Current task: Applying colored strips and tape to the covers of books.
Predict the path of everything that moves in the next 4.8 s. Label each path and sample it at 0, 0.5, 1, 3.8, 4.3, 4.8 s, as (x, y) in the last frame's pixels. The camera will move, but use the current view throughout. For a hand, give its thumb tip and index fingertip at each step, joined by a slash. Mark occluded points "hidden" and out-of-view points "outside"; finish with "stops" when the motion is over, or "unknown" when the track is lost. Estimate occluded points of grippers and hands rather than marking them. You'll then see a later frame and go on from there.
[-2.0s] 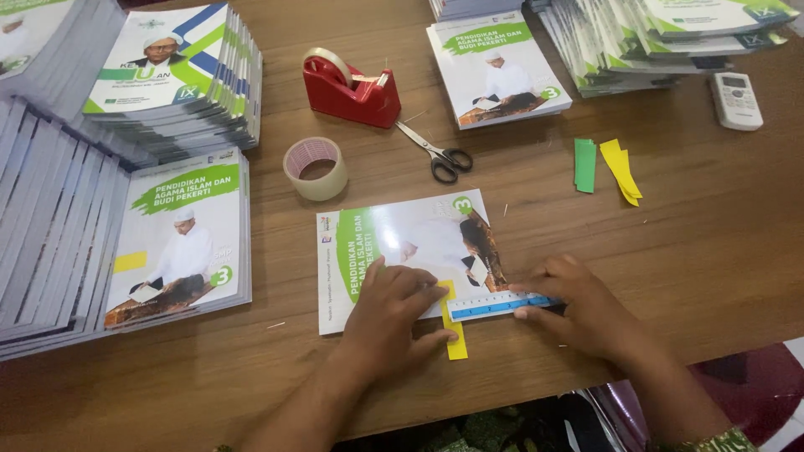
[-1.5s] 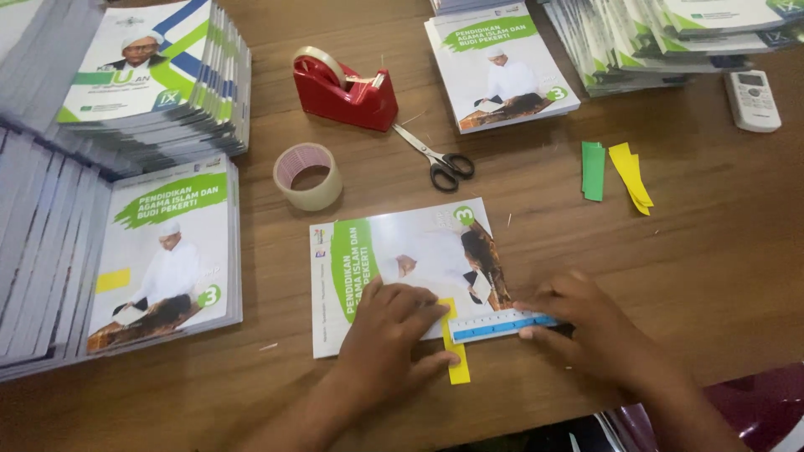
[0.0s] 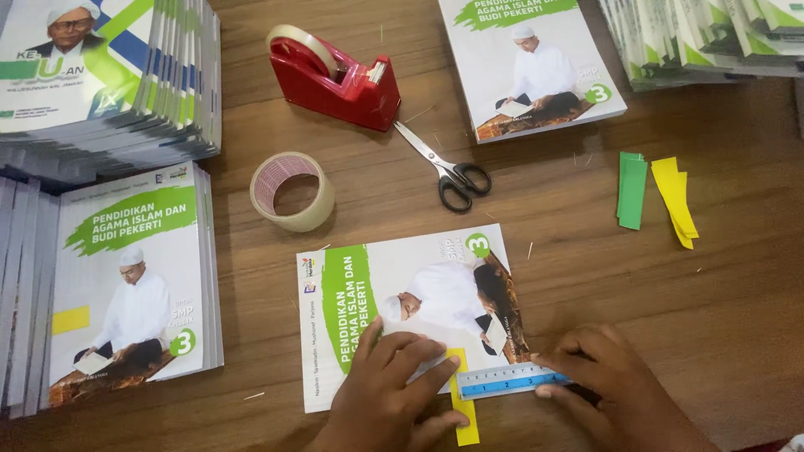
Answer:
blue and white ruler: (525, 378) (526, 377) (526, 374) (516, 308) stops
yellow paper strip: (461, 395) (463, 395) (463, 393) hidden hidden (445, 343)
right hand: (540, 392)/(527, 360) (543, 392)/(526, 357) (542, 388)/(529, 353) (381, 70)/(382, 51) (388, 86)/(393, 62) (398, 92)/(400, 81)

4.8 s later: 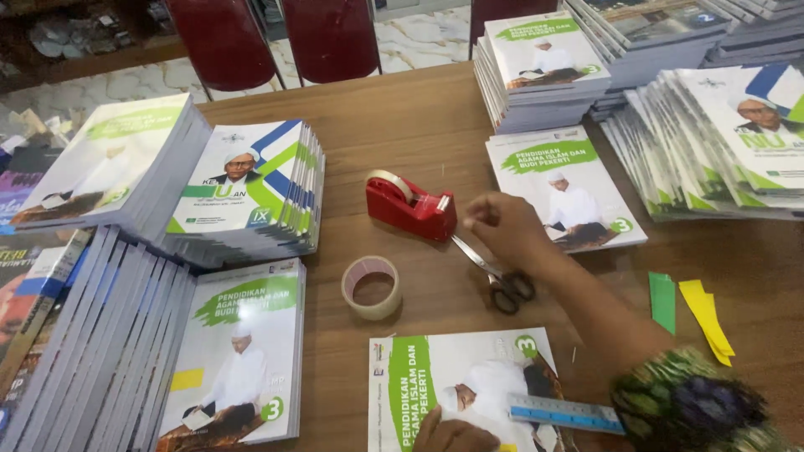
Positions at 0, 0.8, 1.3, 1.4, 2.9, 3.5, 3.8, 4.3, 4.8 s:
blue and white ruler: (575, 416) (575, 416) (575, 416) (575, 416) (575, 416) (608, 399) (622, 405) (623, 406) (635, 424)
yellow paper strip: (506, 448) outside stops
wide clear tape roll: (372, 288) (372, 288) (372, 288) (372, 288) (372, 288) (372, 288) (372, 288) (384, 291) (400, 320)
left hand: (505, 445)/(497, 448) outside outside outside outside outside/(489, 441) (391, 371)/(376, 329) (406, 322)/(324, 275) (410, 357)/(333, 296)
right hand: (467, 223)/(468, 215) outside outside/(533, 450) outside/(535, 451) outside (624, 433)/(616, 410) (623, 436)/(635, 410) (627, 439)/(632, 413) (644, 450)/(655, 427)

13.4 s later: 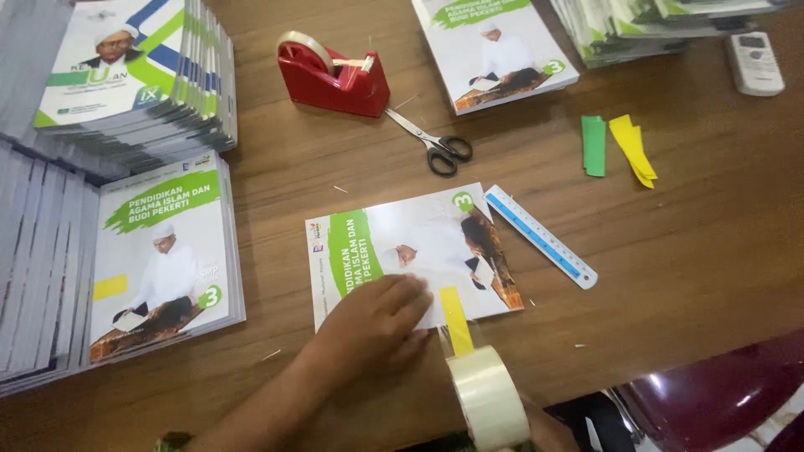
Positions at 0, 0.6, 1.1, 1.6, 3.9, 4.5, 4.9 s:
white and green textbook: (411, 261) (409, 284) (409, 290) (446, 413) (390, 318) (407, 322) (432, 341)
yellow paper strip: (457, 324) (456, 340) (465, 349) (455, 354) (401, 266) (328, 297) (369, 368)
wide clear tape roll: (487, 399) (487, 404) (488, 401) (503, 408) hidden (373, 262) (390, 294)
left hand: (428, 328)/(430, 295) (423, 368)/(419, 306) (426, 344)/(403, 338) (395, 369)/(377, 380) (402, 343)/(405, 250) (377, 366)/(316, 287) outside/(357, 380)
right hand: (493, 436)/(479, 406) outside/(484, 411) outside/(492, 391) (495, 406)/(497, 361) unknown

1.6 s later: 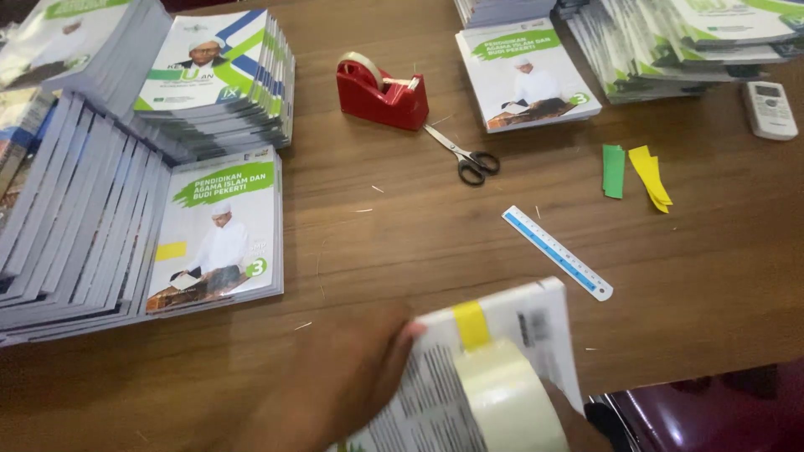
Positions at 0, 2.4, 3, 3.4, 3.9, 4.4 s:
white and green textbook: (459, 377) (410, 303) (424, 310) (447, 327) (466, 310) (467, 306)
yellow paper strip: (471, 321) (424, 258) (356, 277) (388, 341) (430, 351) (429, 348)
wide clear tape roll: (509, 402) hidden (399, 252) (412, 282) (432, 297) (433, 288)
left hand: (417, 329)/(398, 342) (419, 327)/(429, 243) (393, 347)/(346, 268) (407, 451)/(377, 349) (473, 447)/(442, 372) (477, 445)/(440, 365)

